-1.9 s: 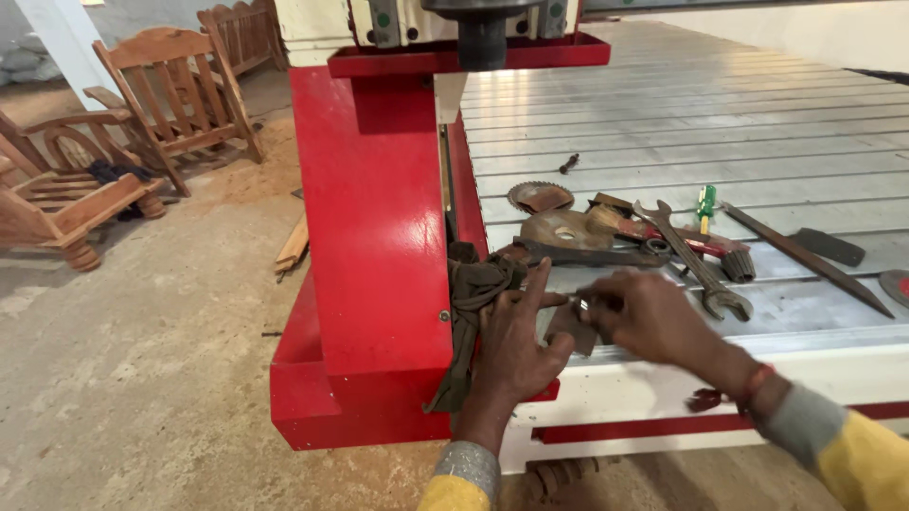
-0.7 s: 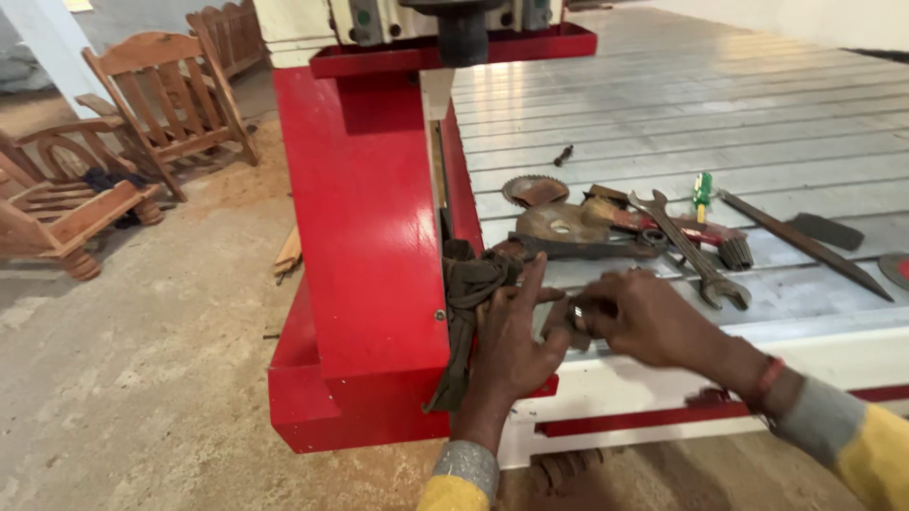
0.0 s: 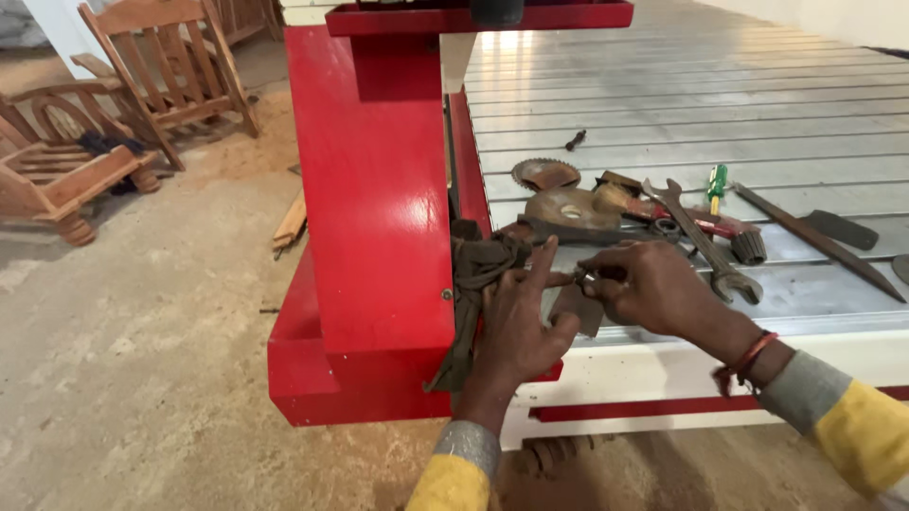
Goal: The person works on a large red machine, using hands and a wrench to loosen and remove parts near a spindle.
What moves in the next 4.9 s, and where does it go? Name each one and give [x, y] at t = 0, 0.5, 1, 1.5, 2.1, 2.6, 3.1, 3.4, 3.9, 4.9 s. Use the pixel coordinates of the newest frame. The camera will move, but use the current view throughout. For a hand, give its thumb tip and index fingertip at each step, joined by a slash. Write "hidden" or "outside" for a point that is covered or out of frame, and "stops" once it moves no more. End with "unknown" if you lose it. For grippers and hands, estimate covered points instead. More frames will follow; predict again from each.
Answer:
small slotted metal collet: [589, 284] [586, 302] [582, 318] [591, 292] [589, 298] [591, 287] [585, 301] [595, 296] [579, 311] [591, 293]
right hand: [584, 291]/[585, 272] [585, 311]/[573, 290] [589, 326]/[567, 297] [598, 298]/[583, 283] [597, 309]/[587, 293] [594, 297]/[590, 282] [585, 304]/[572, 282] [595, 304]/[584, 281] [585, 322]/[565, 288] [591, 299]/[584, 278]

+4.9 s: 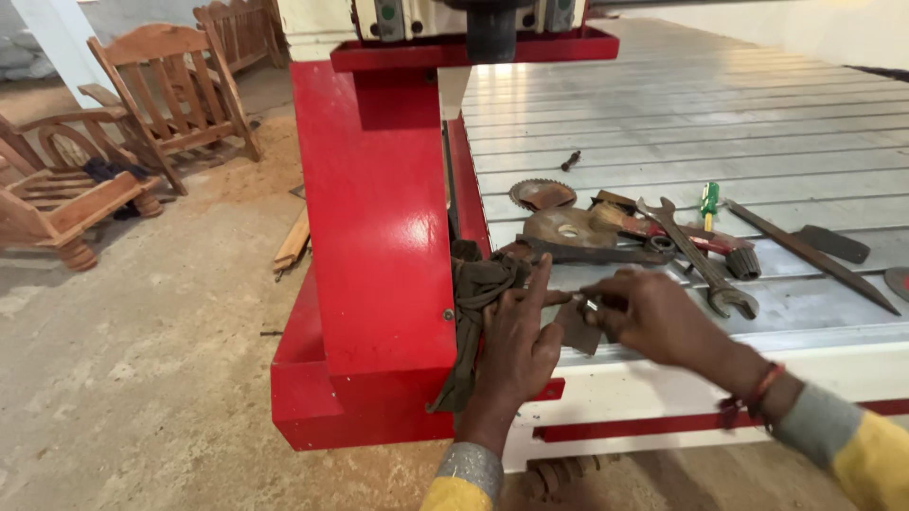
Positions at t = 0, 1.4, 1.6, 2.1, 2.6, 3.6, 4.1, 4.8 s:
small slotted metal collet: [591, 308] [579, 315] [575, 331] [585, 303] [584, 311] [585, 307] [585, 301] [577, 316]
right hand: [591, 314]/[583, 293] [587, 330]/[572, 309] [581, 340]/[567, 316] [586, 313]/[587, 304] [589, 318]/[585, 310] [584, 313]/[584, 297] [589, 308]/[587, 290] [581, 328]/[574, 312]

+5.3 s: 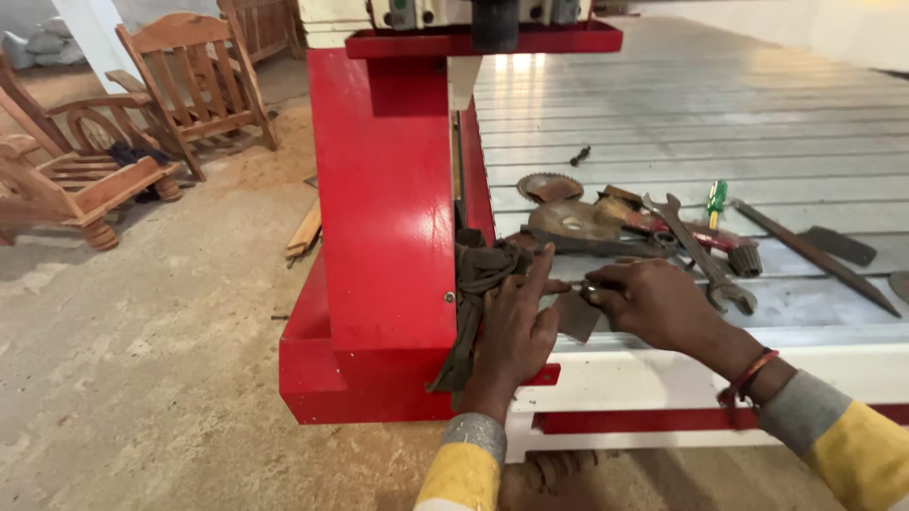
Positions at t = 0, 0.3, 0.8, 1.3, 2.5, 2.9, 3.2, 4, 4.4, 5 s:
small slotted metal collet: [589, 290] [618, 292] [635, 280] [614, 283] [599, 313] [590, 303] [588, 303] [587, 301] [588, 311] [584, 319]
left hand: [551, 313]/[548, 248] [552, 312]/[543, 246] [545, 315]/[538, 247] [550, 312]/[540, 247] [579, 339]/[544, 242] stops
right hand: [595, 297]/[591, 281] [633, 292]/[613, 276] [653, 274]/[620, 267] [629, 279]/[605, 273] [604, 324]/[589, 301] [598, 307]/[583, 288] [590, 306]/[585, 288] [591, 299]/[589, 292] [591, 310]/[588, 304] [594, 314]/[590, 308]

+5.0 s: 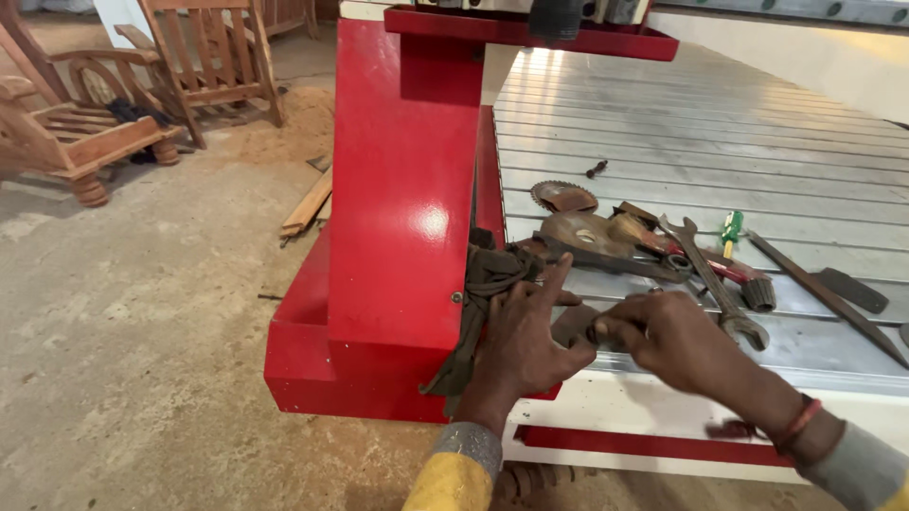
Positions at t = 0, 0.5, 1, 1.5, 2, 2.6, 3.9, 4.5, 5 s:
small slotted metal collet: [596, 334] [602, 328] [607, 332] [593, 327] [604, 315] [605, 319] [599, 323] [602, 318] [593, 330]
right hand: [609, 329]/[604, 323] [597, 311]/[602, 316] [606, 346]/[591, 313] [606, 344]/[581, 316] [604, 321]/[593, 304] [611, 327]/[596, 311] [606, 326]/[603, 325] [607, 321]/[601, 314] [603, 338]/[594, 329]

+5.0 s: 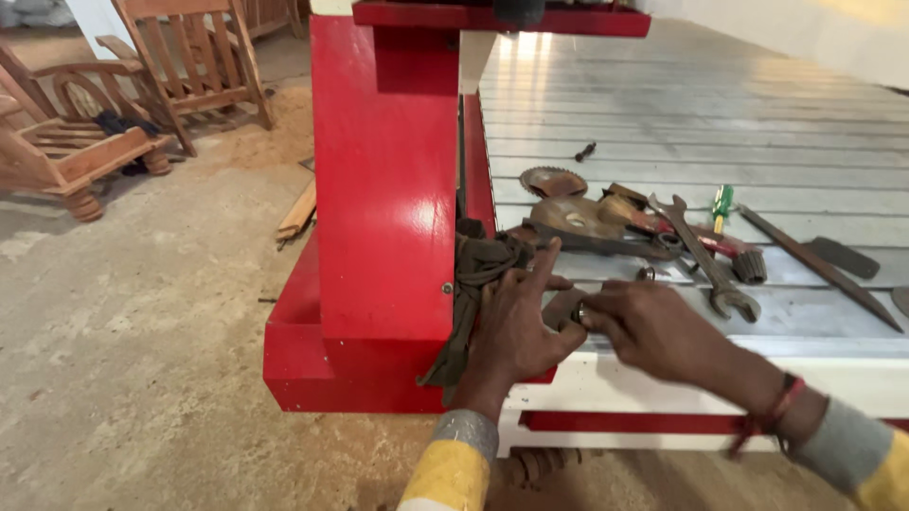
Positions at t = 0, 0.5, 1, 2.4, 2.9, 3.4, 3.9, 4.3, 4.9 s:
small slotted metal collet: [582, 314] [586, 311] [595, 297] [587, 311] [593, 318] [603, 310] [605, 304] [595, 321] [596, 312]
right hand: [592, 320]/[584, 312] [594, 314]/[581, 304] [592, 291]/[589, 289] [588, 309]/[585, 301] [601, 329]/[587, 308] [603, 320]/[592, 298] [604, 304]/[604, 296] [602, 326]/[593, 310] [603, 309]/[601, 306]

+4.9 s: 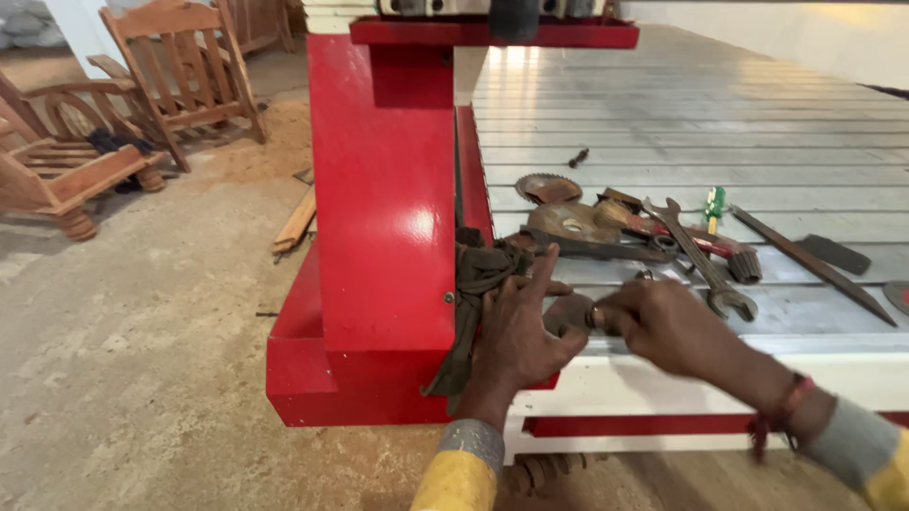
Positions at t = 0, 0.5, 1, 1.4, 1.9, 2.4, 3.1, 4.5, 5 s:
small slotted metal collet: [596, 318] [596, 323] [602, 312] [602, 304] [609, 302] [576, 309] [564, 308] [565, 313] [577, 299]
right hand: [603, 315]/[601, 311] [603, 322]/[601, 317] [608, 309]/[607, 311] [606, 293]/[609, 293] [606, 303]/[609, 290] [582, 322]/[557, 291] [572, 311]/[557, 288] [573, 319]/[561, 297] [575, 298]/[589, 300]

